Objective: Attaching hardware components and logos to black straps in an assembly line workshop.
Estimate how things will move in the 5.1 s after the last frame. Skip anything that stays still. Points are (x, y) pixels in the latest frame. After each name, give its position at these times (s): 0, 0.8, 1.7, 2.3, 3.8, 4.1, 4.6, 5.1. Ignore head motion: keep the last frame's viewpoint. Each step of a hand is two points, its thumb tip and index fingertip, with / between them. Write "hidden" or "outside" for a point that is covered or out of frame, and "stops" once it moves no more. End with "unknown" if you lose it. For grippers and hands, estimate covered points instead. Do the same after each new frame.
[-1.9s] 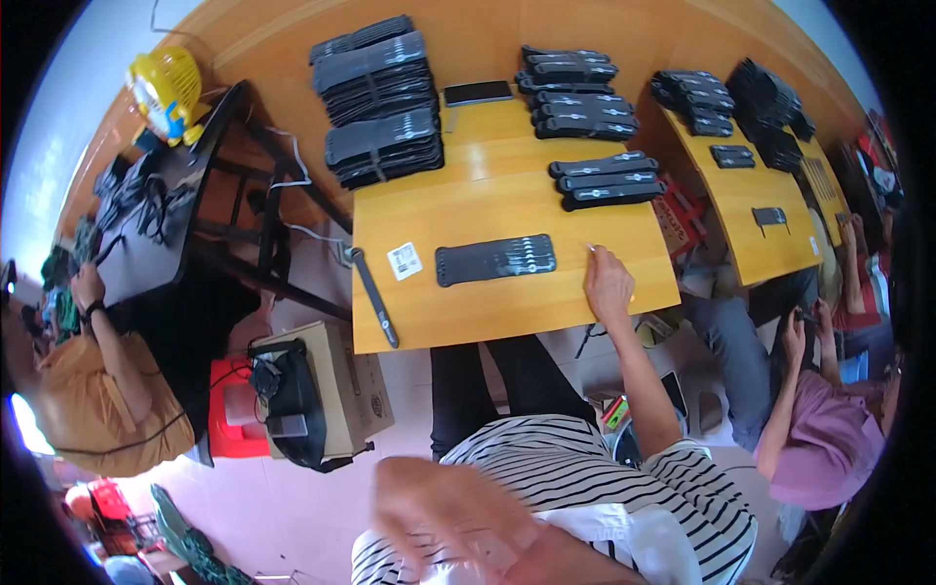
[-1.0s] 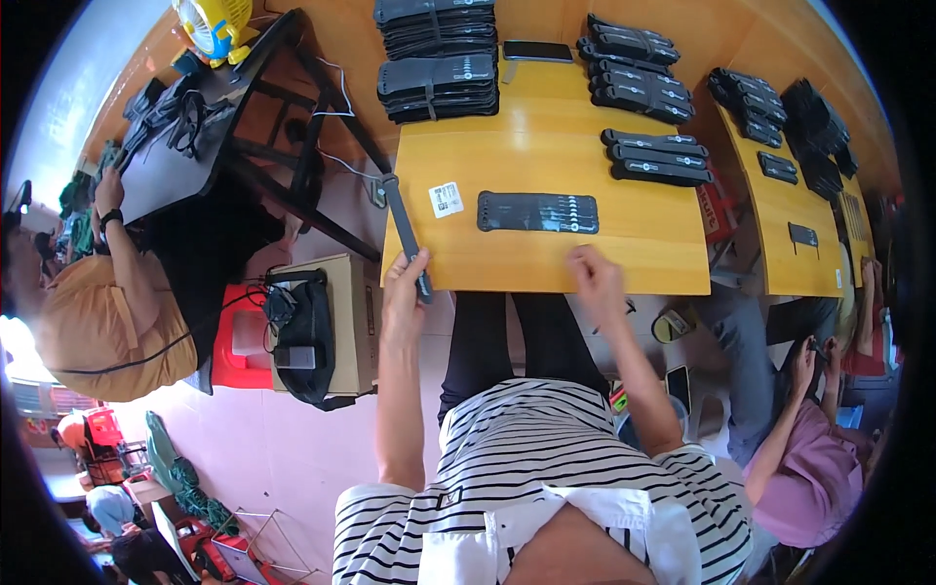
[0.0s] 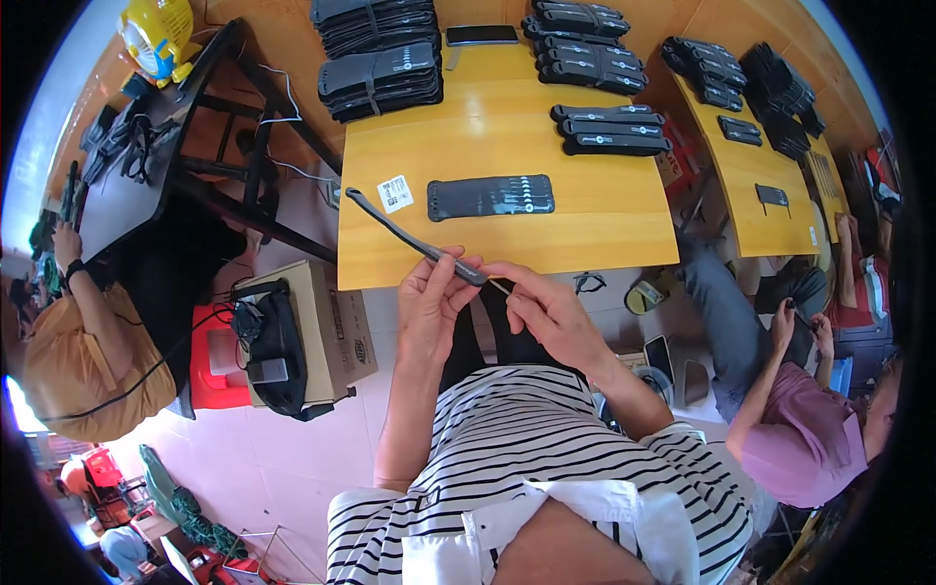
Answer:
black strap with white logo: (414, 243) (402, 246) (407, 246) (401, 247) (412, 252) (408, 255) (420, 244) (414, 278)
left hand: (443, 256)/(458, 248) (453, 260)/(456, 250) (454, 258)/(458, 250) (457, 262)/(456, 251) (459, 263)/(464, 257) (460, 263)/(464, 256) (469, 265)/(481, 260) (488, 270)/(487, 262)

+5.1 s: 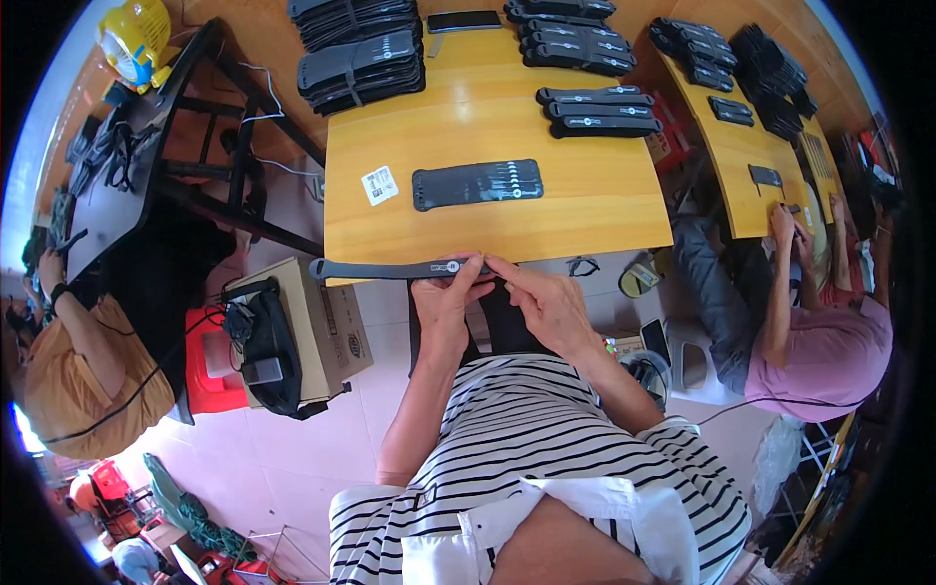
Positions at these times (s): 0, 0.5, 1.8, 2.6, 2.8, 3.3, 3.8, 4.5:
black strap with white logo: (401, 271) (413, 315) (408, 261) (413, 249) (416, 236) (410, 253) (461, 258) (495, 247)
orange-handled pointed tool: (504, 285) (504, 286) (503, 288) hidden hidden hidden (534, 327) (588, 284)
left hand: (476, 259)/(475, 251) (476, 265)/(471, 258) (476, 276)/(476, 276) (471, 287)/(470, 296) (471, 291)/(469, 293) (471, 295)/(465, 310) (470, 295)/(461, 313) (489, 288)/(484, 309)
right hand: (520, 288)/(495, 253) (499, 285)/(492, 254) (512, 291)/(494, 277) (500, 295)/(477, 272) (495, 293)/(468, 279) (495, 295)/(466, 278) (503, 301)/(477, 294) (508, 297)/(503, 295)

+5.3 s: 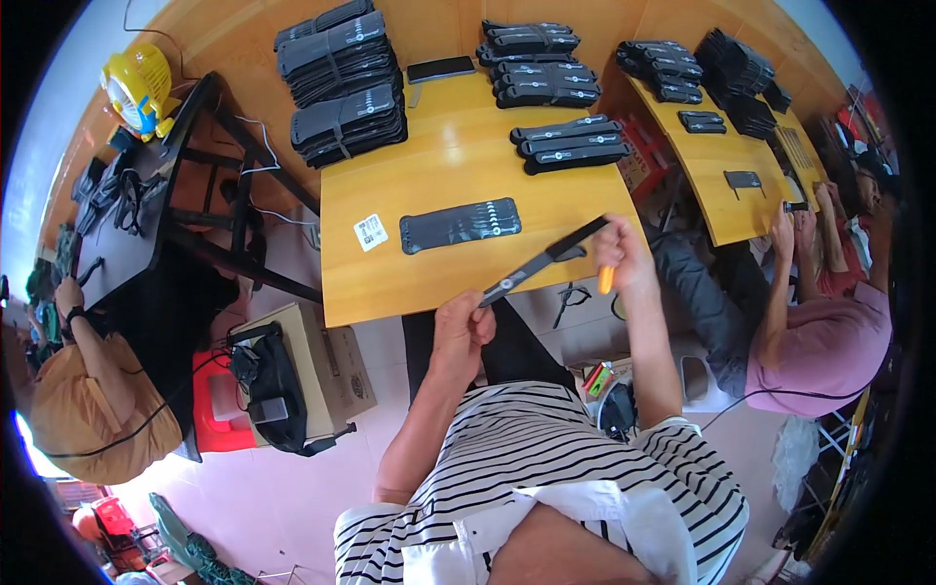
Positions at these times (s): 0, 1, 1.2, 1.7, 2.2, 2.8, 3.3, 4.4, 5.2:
black strap with white logo: (524, 272) (360, 274) (337, 269) stops
black strap with white logo: (576, 237) (699, 205) (671, 167) (635, 186) (464, 297) (479, 281) (465, 248) stops
orange-handled pointed tool: (607, 272) (731, 214) (742, 220) (731, 211) (652, 255) (572, 294) (540, 235) stops
left hand: (474, 290)/(472, 318) (333, 333)/(346, 356) (330, 317)/(347, 328) (357, 314)/(383, 333) (449, 287)/(462, 280) (423, 286)/(423, 280) (411, 252)/(411, 254) stops
right hand: (611, 212)/(622, 235) (751, 156)/(753, 174) (731, 175)/(728, 197) (694, 200)/(689, 184) (548, 315)/(537, 307) (545, 274)/(544, 283) (526, 241)/(531, 251) (525, 237)/(529, 241) (525, 235)/(530, 241)

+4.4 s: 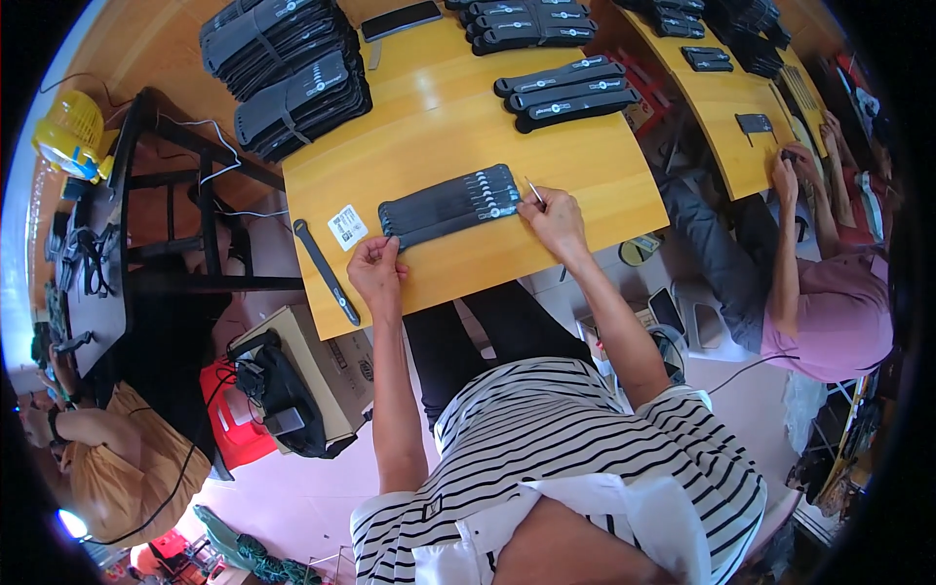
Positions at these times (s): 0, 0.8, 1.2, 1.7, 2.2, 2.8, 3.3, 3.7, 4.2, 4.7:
orange-handled pointed tool: (537, 196) (536, 195) (534, 194) (534, 195) (534, 194) (529, 193) (530, 190) (542, 168) (502, 170) (499, 171)
left hand: (394, 237)/(390, 241) (395, 237)/(391, 241) (395, 236)/(391, 242) (394, 237)/(390, 242) (395, 236)/(391, 242) (394, 236)/(390, 242) (394, 233)/(388, 239) (379, 230)/(370, 224) (475, 214)/(437, 178) (423, 215)/(380, 196)
right hand: (523, 205)/(528, 208) (523, 203)/(529, 208) (523, 203)/(529, 208) (523, 202)/(529, 208) (522, 203)/(528, 207) (521, 202)/(527, 205) (522, 200)/(528, 202) (535, 175)/(539, 175) (483, 165)/(477, 153) (480, 161)/(480, 154)

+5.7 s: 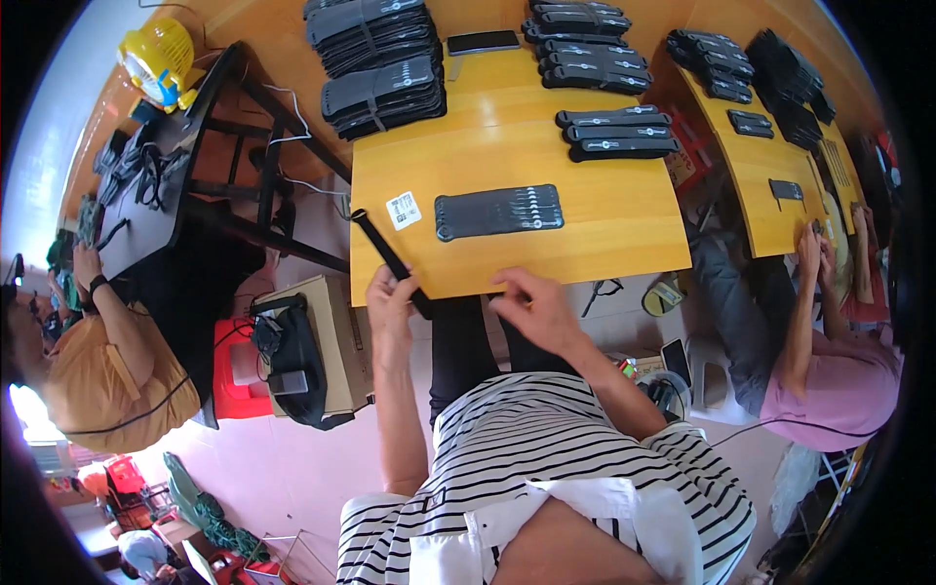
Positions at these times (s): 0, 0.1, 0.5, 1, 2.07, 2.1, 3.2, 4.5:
black strap with white logo: (392, 262) (406, 264) (416, 272) (404, 280) (408, 275) (408, 275) (408, 291) (429, 346)
orange-handled pointed tool: (530, 262) (528, 271) (518, 313) (499, 291) (504, 307) (504, 307) (510, 301) (497, 286)
left hand: (413, 275)/(408, 266) (428, 277)/(423, 267) (458, 283)/(462, 265) (444, 271)/(455, 262) (465, 269)/(473, 263) (465, 269)/(473, 263) (475, 275)/(480, 271) (482, 277)/(477, 267)
right hand: (502, 297)/(503, 282) (471, 322)/(470, 302) (490, 279)/(489, 284) (504, 295)/(486, 284) (508, 312)/(487, 280) (507, 313)/(486, 281) (513, 308)/(493, 278) (501, 292)/(491, 261)

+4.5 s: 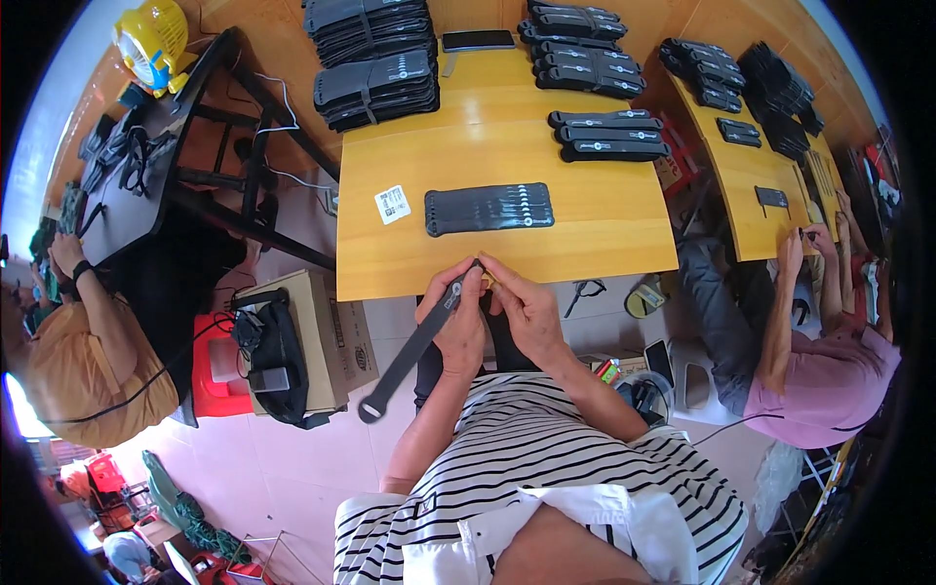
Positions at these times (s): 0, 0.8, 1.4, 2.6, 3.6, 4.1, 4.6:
black strap with white logo: (420, 339) (408, 332) (381, 300) (394, 254) (404, 261) (411, 284) (417, 288)
orange-handled pointed tool: (490, 281) (490, 281) (496, 286) (486, 305) (475, 300) (511, 341) (504, 349)
left hand: (476, 271)/(471, 261) (464, 268)/(460, 260) (466, 276)/(466, 271) (464, 303)/(459, 310) (445, 298)/(438, 306) (439, 310)/(436, 321) (439, 316)/(421, 332)
right hand: (494, 287)/(485, 255) (491, 282)/(479, 257) (495, 286)/(482, 272) (482, 311)/(461, 294) (471, 302)/(451, 287) (478, 318)/(452, 308) (469, 328)/(441, 320)

